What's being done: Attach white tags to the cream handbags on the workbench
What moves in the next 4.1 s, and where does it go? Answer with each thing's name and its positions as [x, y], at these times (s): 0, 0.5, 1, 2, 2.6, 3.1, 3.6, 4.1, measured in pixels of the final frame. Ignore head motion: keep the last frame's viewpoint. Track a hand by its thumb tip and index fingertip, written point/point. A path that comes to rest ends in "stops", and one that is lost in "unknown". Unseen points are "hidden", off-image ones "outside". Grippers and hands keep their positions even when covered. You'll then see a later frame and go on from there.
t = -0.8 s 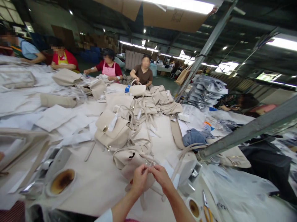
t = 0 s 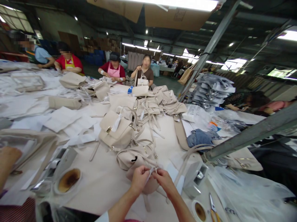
white tag: [149, 175] [149, 176] [146, 182] [149, 180] [145, 184] [147, 181] [145, 181] [146, 179]
left hand: [150, 172]/[151, 173] [151, 173]/[145, 171] [149, 176]/[145, 171] [150, 177]/[145, 175] [149, 176]/[145, 173] [149, 173]/[145, 175] [146, 175]/[145, 176] [149, 173]/[147, 183]
right hand: [152, 173]/[153, 178] [152, 174]/[149, 169] [150, 173]/[149, 169] [150, 178]/[148, 174] [150, 175]/[149, 171] [150, 176]/[148, 172] [148, 179]/[147, 173] [147, 177]/[148, 181]

